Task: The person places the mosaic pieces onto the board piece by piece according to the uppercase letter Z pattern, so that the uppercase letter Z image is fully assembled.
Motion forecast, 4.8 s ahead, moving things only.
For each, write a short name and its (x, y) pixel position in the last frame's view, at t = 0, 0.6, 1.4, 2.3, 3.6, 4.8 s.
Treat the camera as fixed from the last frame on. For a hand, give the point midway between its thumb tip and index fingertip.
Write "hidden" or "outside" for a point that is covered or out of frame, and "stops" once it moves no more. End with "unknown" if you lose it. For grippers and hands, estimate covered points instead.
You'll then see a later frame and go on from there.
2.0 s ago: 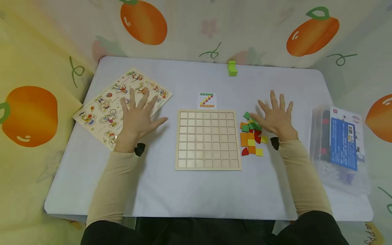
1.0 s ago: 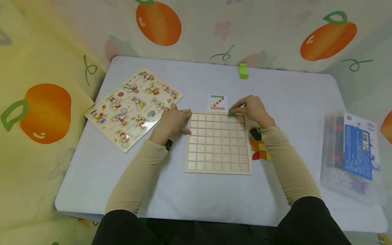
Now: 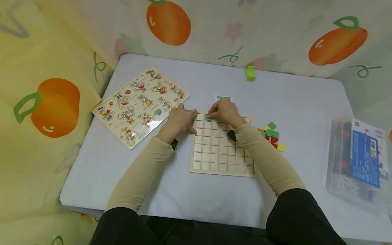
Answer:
green square tile: (272, 126) (272, 126) (264, 118) (215, 118) stops
green square tile: (269, 133) (269, 133) (269, 133) hidden (269, 133) (223, 118)
right hand: (204, 116) (258, 117) (262, 119) (212, 117) (265, 134) (221, 117)

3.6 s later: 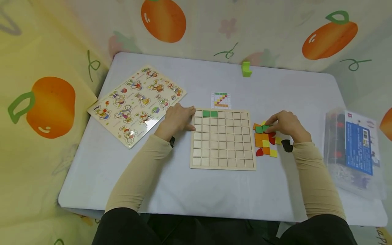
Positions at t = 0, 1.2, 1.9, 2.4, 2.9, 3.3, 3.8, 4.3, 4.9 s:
green square tile: (266, 128) (221, 114) stops
green square tile: (259, 129) (259, 129) (259, 129) (259, 129) (259, 129) (246, 117) (230, 115) stops
right hand: (262, 129) (218, 114) (235, 115) (252, 123) (254, 131) (243, 117) (226, 114) (225, 114) (257, 122)

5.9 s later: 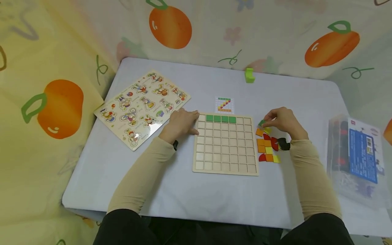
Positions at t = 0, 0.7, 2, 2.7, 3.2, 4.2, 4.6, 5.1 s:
green square tile: (262, 123) (240, 121) stops
red quarter-circle tile: (274, 140) (274, 140) (274, 140) (272, 132) (243, 127) stops
right hand: (260, 124) (236, 120) (267, 131) (268, 134) (240, 126) (244, 127) (258, 129) (264, 129)

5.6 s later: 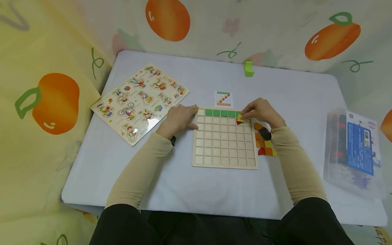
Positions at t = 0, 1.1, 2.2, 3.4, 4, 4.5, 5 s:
yellow square tile: (240, 118) (232, 121) stops
red quarter-circle tile: hidden hidden (265, 128) (232, 128) stops
right hand: (238, 117) (238, 118) (258, 127) (229, 127) (236, 126) (259, 131) (275, 142)

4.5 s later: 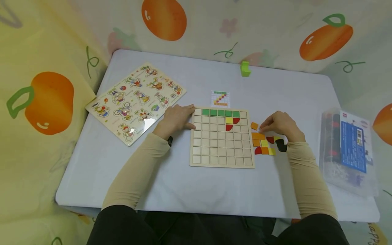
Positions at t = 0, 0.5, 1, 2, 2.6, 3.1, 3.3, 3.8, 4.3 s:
yellow square tile: (276, 139) (277, 140) (272, 133) (222, 127) stops
right hand: (255, 130) (271, 142) (268, 133) (216, 126) (221, 126) (244, 128) (252, 130) (265, 140) (264, 138)

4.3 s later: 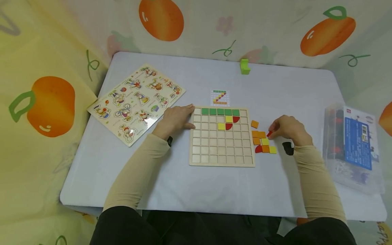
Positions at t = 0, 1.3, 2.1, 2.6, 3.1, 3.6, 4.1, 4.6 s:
red quarter-circle tile: (269, 134) (220, 134) stops
yellow square tile: (265, 142) (265, 142) (265, 142) (265, 142) (265, 141) (268, 139) (232, 132) (213, 134)
right hand: (265, 136) (215, 134) (234, 126) (254, 129) (261, 140) (261, 138) (229, 130) (210, 133)

